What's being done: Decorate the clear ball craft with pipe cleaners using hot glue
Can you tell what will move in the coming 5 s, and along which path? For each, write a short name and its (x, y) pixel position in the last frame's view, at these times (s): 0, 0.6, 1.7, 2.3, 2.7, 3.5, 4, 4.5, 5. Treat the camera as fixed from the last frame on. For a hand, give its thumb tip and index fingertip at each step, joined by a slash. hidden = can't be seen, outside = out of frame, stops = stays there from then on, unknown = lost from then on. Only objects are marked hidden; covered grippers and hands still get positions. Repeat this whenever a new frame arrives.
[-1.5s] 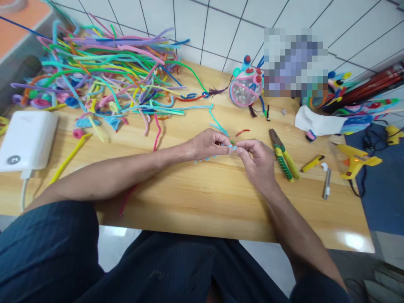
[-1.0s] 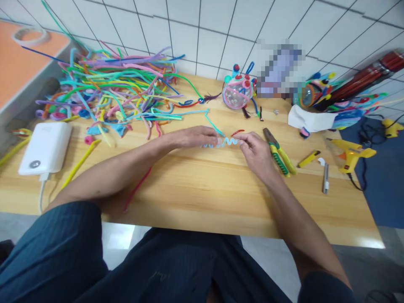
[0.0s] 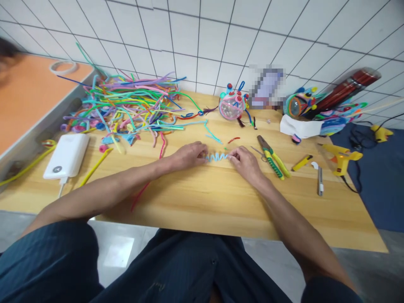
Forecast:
light blue zigzag pipe cleaner: (217, 157) (228, 144) (232, 128) (232, 128) (232, 128) (233, 136) (223, 133) (217, 130) (220, 131)
decorated clear ball craft: (232, 105) (232, 105) (232, 105) (231, 108) (221, 119) (207, 113) (216, 129) stops
left hand: (205, 160)/(206, 154) (223, 149)/(220, 147) (217, 114)/(216, 112) (228, 117)/(228, 99) (224, 135)/(220, 107) (211, 129)/(196, 103) (219, 146)/(210, 118) (215, 140)/(214, 117) (210, 133)/(214, 118)
right hand: (230, 156)/(229, 158) (239, 149)/(238, 148) (238, 131)/(239, 130) (239, 113)/(240, 110) (234, 121)/(233, 117) (240, 139)/(241, 140) (235, 137)/(233, 135) (233, 134)/(230, 133) (229, 134)/(230, 131)

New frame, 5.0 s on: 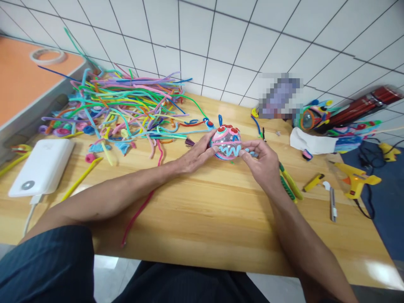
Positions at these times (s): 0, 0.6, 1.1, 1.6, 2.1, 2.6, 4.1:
left hand: (219, 149)/(222, 130) (216, 148)/(215, 128) (213, 145)/(211, 127) (214, 146)/(211, 128) (213, 145)/(210, 128) (214, 145)/(211, 127) (221, 149)/(221, 129)
right hand: (240, 150)/(241, 146) (240, 148)/(242, 146) (243, 147)/(244, 145) (240, 146)/(241, 144) (248, 143)/(246, 143) (245, 145)/(244, 143) (236, 151)/(241, 146)

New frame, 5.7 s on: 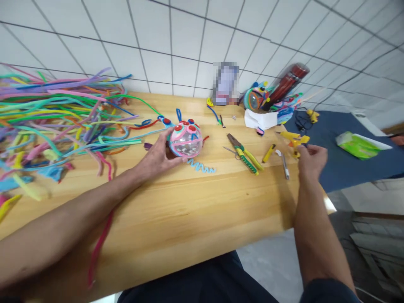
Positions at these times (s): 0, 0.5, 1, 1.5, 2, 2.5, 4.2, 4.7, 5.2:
yellow hot glue gun: (295, 141) (274, 145) (247, 152) (207, 161) (204, 161) (207, 161) (223, 156) (303, 131) (290, 137)
left hand: (188, 162)/(179, 128) (192, 161)/(183, 124) (193, 156)/(177, 123) stops

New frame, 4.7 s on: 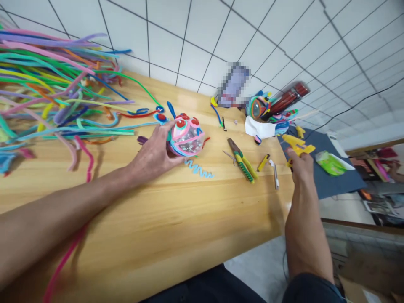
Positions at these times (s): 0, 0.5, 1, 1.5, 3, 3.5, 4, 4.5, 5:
light blue zigzag pipe cleaner: (198, 170) (198, 170) (195, 166) (196, 169) (214, 162) (214, 150) (192, 146) stops
yellow hot glue gun: (298, 146) (290, 151) (278, 158) stops
left hand: (193, 160)/(182, 122) (192, 159)/(180, 121) (192, 159)/(182, 119) (192, 157)/(183, 119) (191, 160)/(182, 119) (190, 158)/(182, 119) (191, 157)/(183, 119) (189, 158)/(182, 119) (182, 148)/(183, 120)

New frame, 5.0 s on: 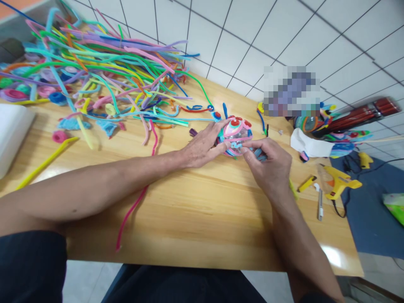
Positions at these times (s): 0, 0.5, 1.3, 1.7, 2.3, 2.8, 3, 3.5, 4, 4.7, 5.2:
right hand: (244, 148)/(241, 148) (244, 147)/(241, 148) (243, 148)/(240, 149) (242, 148)/(241, 147) (242, 148)/(249, 147) (244, 147)/(248, 147) (244, 147)/(247, 148) (247, 147)/(252, 142) (239, 151)/(231, 146) stops

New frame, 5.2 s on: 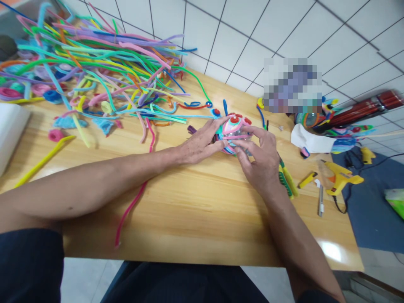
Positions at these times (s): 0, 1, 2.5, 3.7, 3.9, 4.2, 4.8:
left hand: (229, 145)/(236, 118) (229, 145)/(235, 117) (230, 147)/(236, 120) (234, 150)/(225, 109) (237, 161)/(239, 115) (237, 152)/(239, 120) (231, 142)/(234, 115)
right hand: (237, 147)/(229, 142) (240, 145)/(249, 128) (236, 145)/(245, 124) (230, 144)/(244, 124) (228, 144)/(245, 123) (226, 143)/(244, 122) (243, 143)/(245, 140)

